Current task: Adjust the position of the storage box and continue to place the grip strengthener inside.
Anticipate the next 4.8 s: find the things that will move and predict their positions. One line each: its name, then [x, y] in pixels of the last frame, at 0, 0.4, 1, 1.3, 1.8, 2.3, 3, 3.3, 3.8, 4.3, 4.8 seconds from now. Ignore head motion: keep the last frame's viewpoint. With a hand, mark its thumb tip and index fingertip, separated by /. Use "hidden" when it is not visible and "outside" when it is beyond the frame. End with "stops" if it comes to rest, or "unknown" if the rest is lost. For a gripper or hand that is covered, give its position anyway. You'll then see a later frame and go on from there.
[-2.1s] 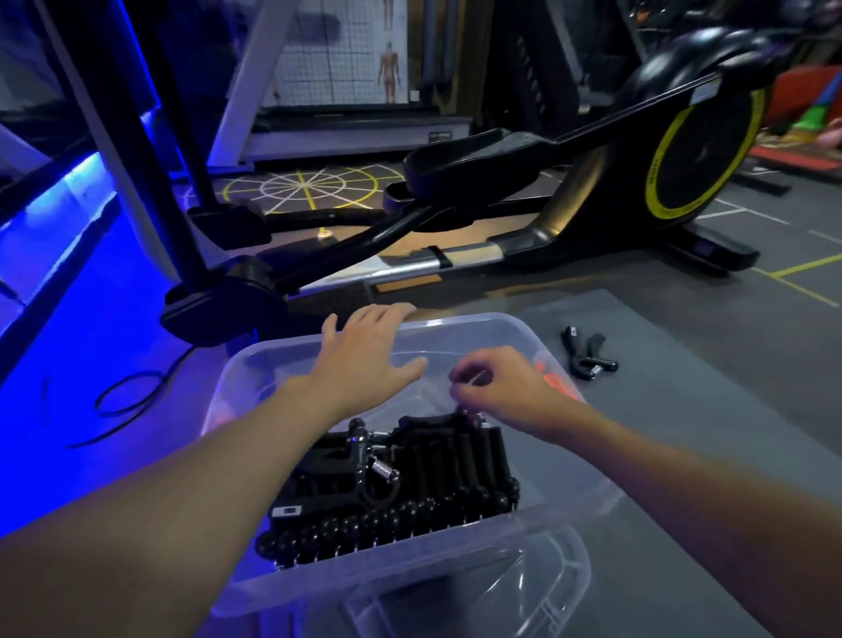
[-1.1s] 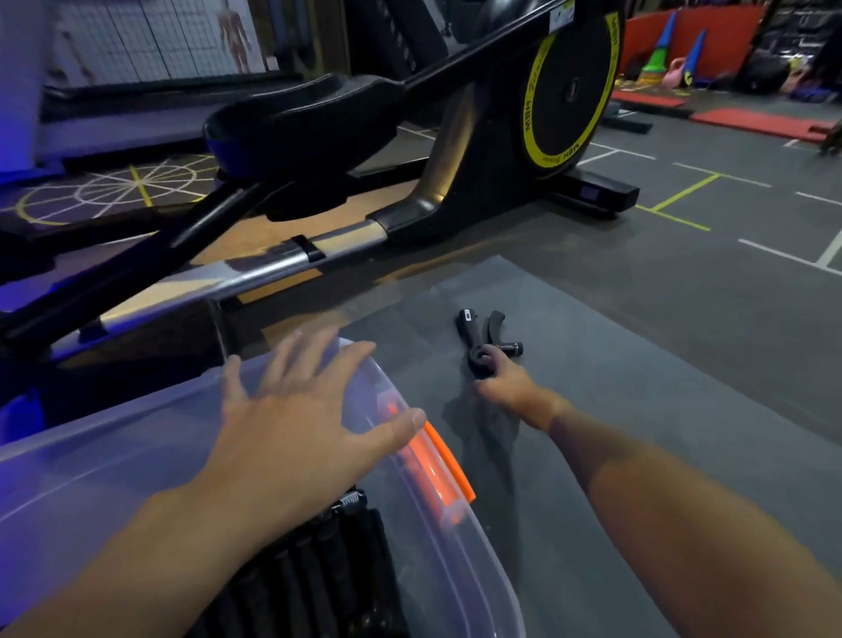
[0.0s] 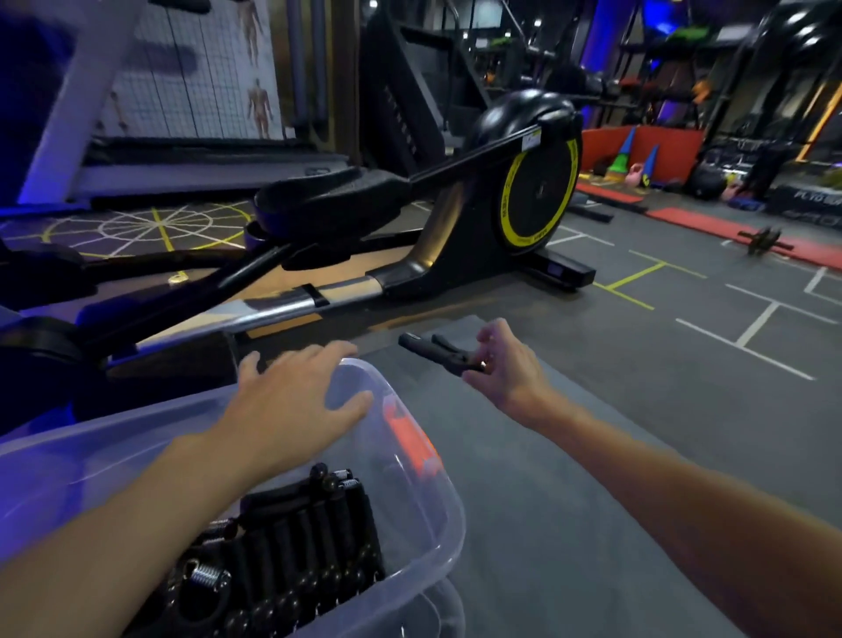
black grip strengthener: [447, 354] [342, 364] [189, 466] [214, 466] [238, 466] [243, 485] [286, 524] [294, 529] [289, 533] [289, 538] [285, 539]
left hand: [372, 387]/[363, 347] [281, 392]/[287, 324] [166, 489]/[180, 449] [177, 490]/[184, 446] [203, 508]/[201, 471] [205, 475]/[213, 425] [261, 516]/[265, 497] [268, 528]/[270, 507] [267, 537]/[270, 482] [215, 613]/[233, 486] [203, 547]/[202, 462]
right hand: [468, 377]/[480, 345] [412, 395]/[422, 339] [313, 472]/[300, 409] [287, 480]/[303, 359] [292, 433]/[282, 420] [303, 442]/[294, 421] [354, 498]/[318, 455] [360, 500]/[324, 463] [330, 557]/[317, 467] [339, 551]/[316, 462] [329, 552]/[319, 468]

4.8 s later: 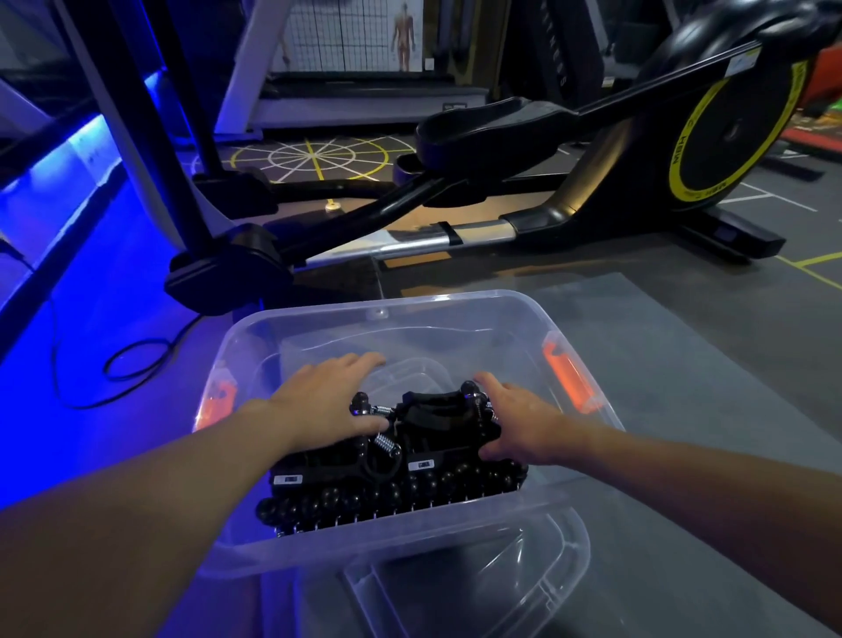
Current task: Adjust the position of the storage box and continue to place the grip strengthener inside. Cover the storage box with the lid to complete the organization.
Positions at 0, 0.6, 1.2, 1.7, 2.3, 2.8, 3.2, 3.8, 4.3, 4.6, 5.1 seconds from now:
black grip strengthener: [447, 433] [456, 435] [461, 432] [543, 411] [764, 446] [735, 433] [727, 429] [723, 417] stops
clear storage box with orange latches: [399, 431] [406, 437] [412, 429] [508, 401] [750, 413] [720, 397] [711, 402] [714, 421] stops
clear lid with orange handle: [454, 550] [454, 550] [454, 550] [454, 550] [454, 550] [454, 550] [454, 550] [454, 550] [425, 499] [407, 484] [361, 422]
left hand: [389, 420]/[386, 356] [284, 385]/[255, 333] [301, 400]/[266, 364] [405, 322]/[366, 302] [652, 293]/[611, 294] [614, 302]/[602, 306] [579, 325]/[569, 316] [429, 424]/[408, 411] [385, 489]/[363, 466] [369, 487]/[345, 466] [303, 427]/[281, 401]
right hand: [481, 454]/[474, 384] [545, 382]/[561, 340] [527, 377]/[563, 305] [653, 366]/[702, 303] outside outside outside [524, 496]/[533, 441] [521, 530]/[549, 476] [496, 512]/[536, 456] [461, 426]/[488, 388]

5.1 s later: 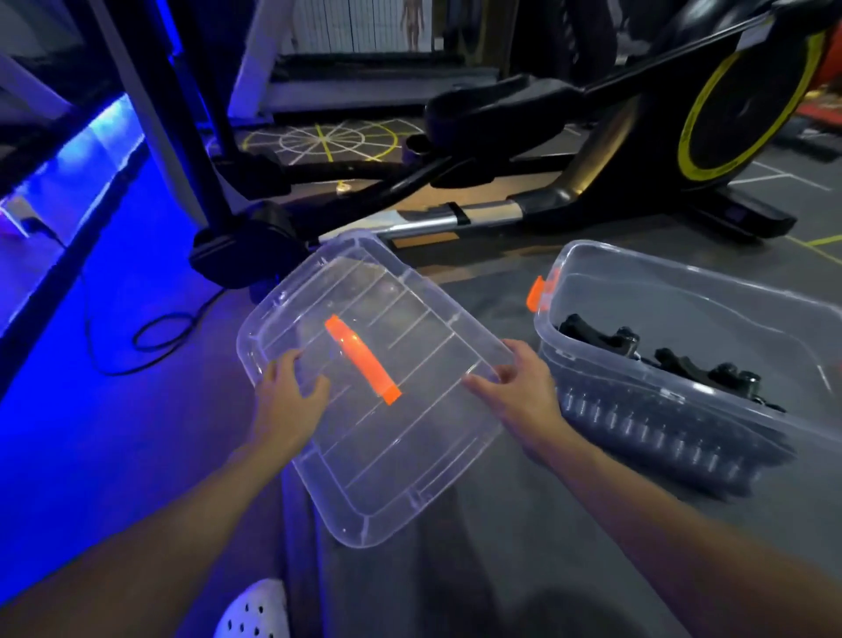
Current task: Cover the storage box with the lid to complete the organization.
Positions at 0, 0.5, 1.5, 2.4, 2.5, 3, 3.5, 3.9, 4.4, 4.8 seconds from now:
clear storage box with orange latches: [691, 368] [691, 368] [691, 368] [691, 368] [691, 368] [691, 368] [675, 378] [669, 375] [674, 375] [676, 376]
clear lid with orange handle: [375, 375] [421, 289] [810, 193] [746, 332] [753, 331] [728, 328] [707, 326] stops
left hand: [322, 382]/[302, 359] [419, 213]/[404, 105] [745, 184]/[707, 160] [713, 396]/[674, 371] [683, 355]/[666, 352] [597, 322]/[574, 325] [566, 284]/[541, 269] [551, 290]/[528, 307] [559, 290]/[535, 285] [563, 290]/[546, 280]
right hand: [464, 378]/[489, 346] [538, 284]/[573, 246] outside outside outside outside outside outside outside outside

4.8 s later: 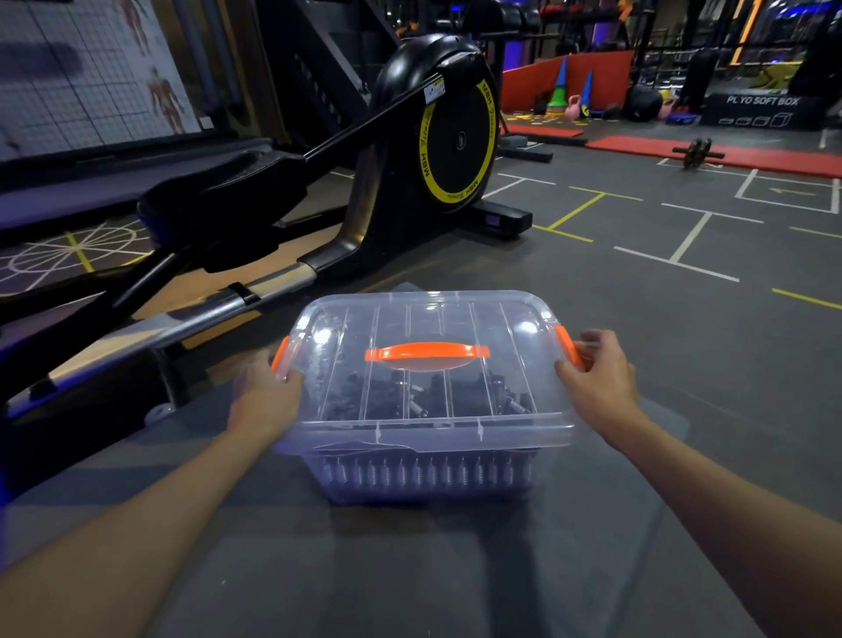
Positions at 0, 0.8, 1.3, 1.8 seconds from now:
clear storage box with orange latches: [428, 412] [428, 413] [345, 456] [232, 538]
clear lid with orange handle: [428, 360] [428, 361] [352, 391] [249, 446]
left hand: [294, 370]/[281, 363] [296, 367]/[295, 343] [192, 433]/[205, 398] [56, 540]/[53, 497]
right hand: [560, 361]/[579, 337] [560, 366]/[582, 328] [459, 377]/[494, 327] [369, 426]/[399, 359]

